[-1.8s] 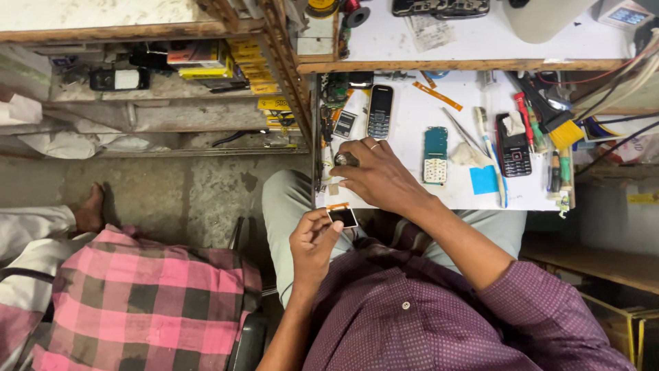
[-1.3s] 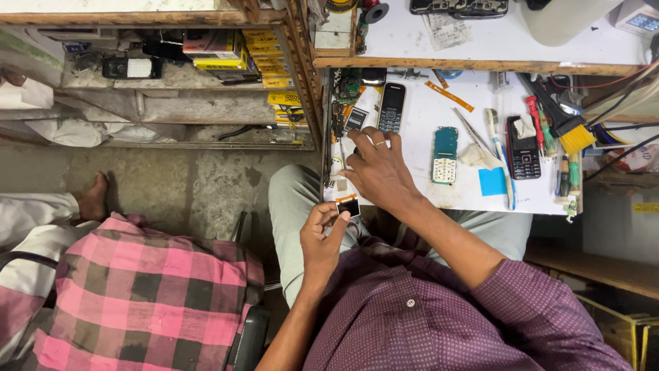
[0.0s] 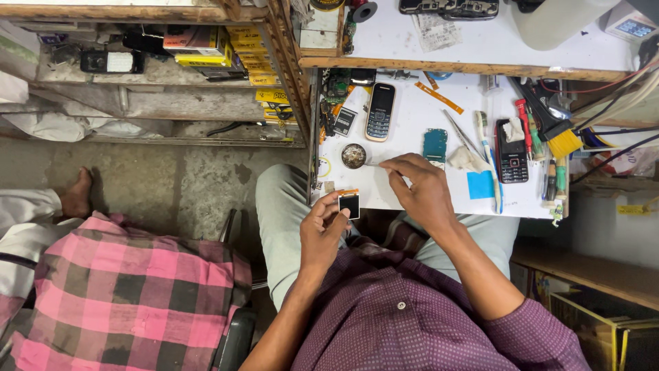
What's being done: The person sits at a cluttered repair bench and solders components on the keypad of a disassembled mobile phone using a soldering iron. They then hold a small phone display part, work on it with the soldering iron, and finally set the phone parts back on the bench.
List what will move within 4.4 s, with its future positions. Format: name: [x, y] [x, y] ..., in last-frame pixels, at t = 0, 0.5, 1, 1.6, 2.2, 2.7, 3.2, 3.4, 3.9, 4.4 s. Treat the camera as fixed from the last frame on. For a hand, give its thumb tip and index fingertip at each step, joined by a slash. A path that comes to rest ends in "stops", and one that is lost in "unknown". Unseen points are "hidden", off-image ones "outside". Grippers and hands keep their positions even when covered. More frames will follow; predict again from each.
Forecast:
small phone display with orange ribbon: [349, 205] [359, 205] [360, 204] [381, 199] stops
thin metal pick: [374, 165] [369, 164] [372, 164] [406, 194] [406, 193] [403, 192] [407, 197] [404, 195] stops
left hand: [346, 211]/[340, 192] [354, 212]/[333, 169] [355, 211]/[332, 168] [378, 203]/[375, 185] stops
right hand: [394, 173]/[385, 163] [386, 167]/[376, 159] [386, 164]/[378, 157] [424, 203]/[416, 195] stops

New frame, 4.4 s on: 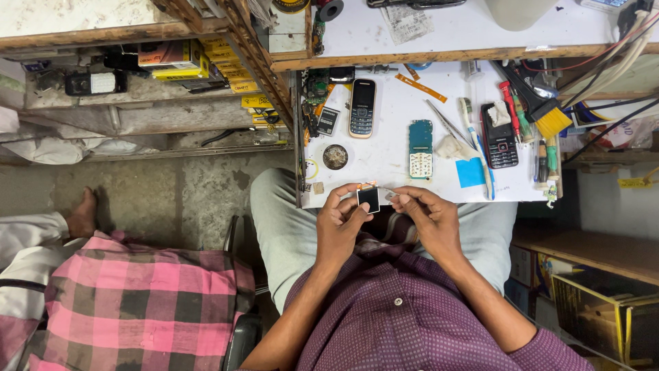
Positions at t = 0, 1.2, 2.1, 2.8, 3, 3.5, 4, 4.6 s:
left hand: [365, 204]/[360, 186] [364, 205]/[358, 186] [365, 205]/[360, 186] [365, 204]/[358, 187] [365, 204]/[358, 186] [363, 204]/[355, 191] [358, 197]/[350, 199] [364, 196]/[360, 191]
right hand: [404, 196]/[395, 188] [399, 201]/[390, 194] [398, 199]/[389, 192] [405, 196]/[395, 189] [407, 196]/[398, 189] [412, 194]/[406, 186] [414, 195]/[403, 188] [419, 193]/[418, 188]

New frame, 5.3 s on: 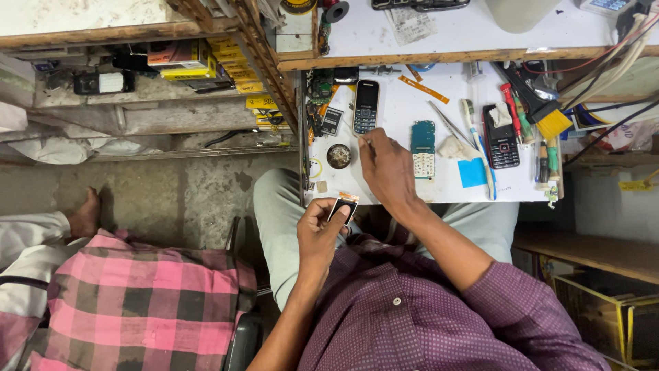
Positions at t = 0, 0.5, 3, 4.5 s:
small phone display with orange ribbon: [344, 209] [353, 204] [383, 186] [378, 194]
thin metal pick: [352, 131] [344, 120] stops
left hand: [346, 208]/[344, 205] [354, 202]/[350, 199] [384, 199]/[379, 187] [377, 204]/[376, 192]
right hand: [358, 136]/[363, 131] [385, 152]/[393, 138] unknown

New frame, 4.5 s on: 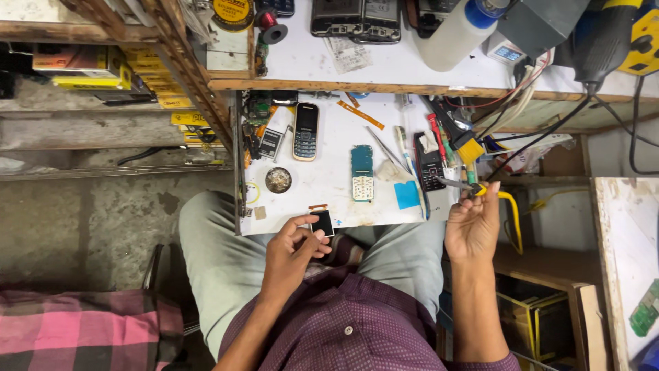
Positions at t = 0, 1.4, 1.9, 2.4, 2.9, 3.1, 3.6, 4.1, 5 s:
small phone display with orange ribbon: [321, 222] [315, 226] [314, 226] [313, 228] [313, 229] stops
yellow soldering iron: [482, 190] [400, 214] [398, 213] [396, 213] [395, 214] [395, 214] [393, 213] [393, 213] [414, 233]
left hand: [320, 233]/[319, 220] [314, 237]/[310, 224] [314, 237]/[309, 224] [312, 237]/[310, 224] [311, 238]/[308, 224] [311, 238]/[308, 225] [311, 238]/[308, 225] [310, 238]/[307, 225] [311, 248]/[302, 238]
right hand: [499, 183]/[485, 186] [369, 214]/[381, 204] [367, 212]/[380, 202] [364, 213]/[376, 203] [363, 213]/[375, 203] [363, 214]/[375, 203] [361, 213]/[374, 202] [361, 214]/[373, 203] [381, 225]/[397, 217]

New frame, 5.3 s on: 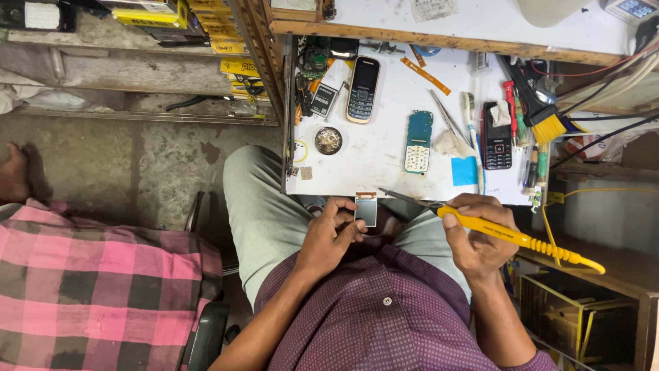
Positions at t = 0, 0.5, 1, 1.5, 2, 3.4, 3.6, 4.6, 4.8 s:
yellow soldering iron: [484, 226] [475, 231] [471, 230] [469, 229] [469, 229] [463, 230] stops
right hand: [447, 214]/[466, 208] [438, 219]/[457, 213] [434, 217]/[451, 211] [432, 217]/[449, 210] [432, 217]/[448, 211] [427, 220]/[442, 214] stops

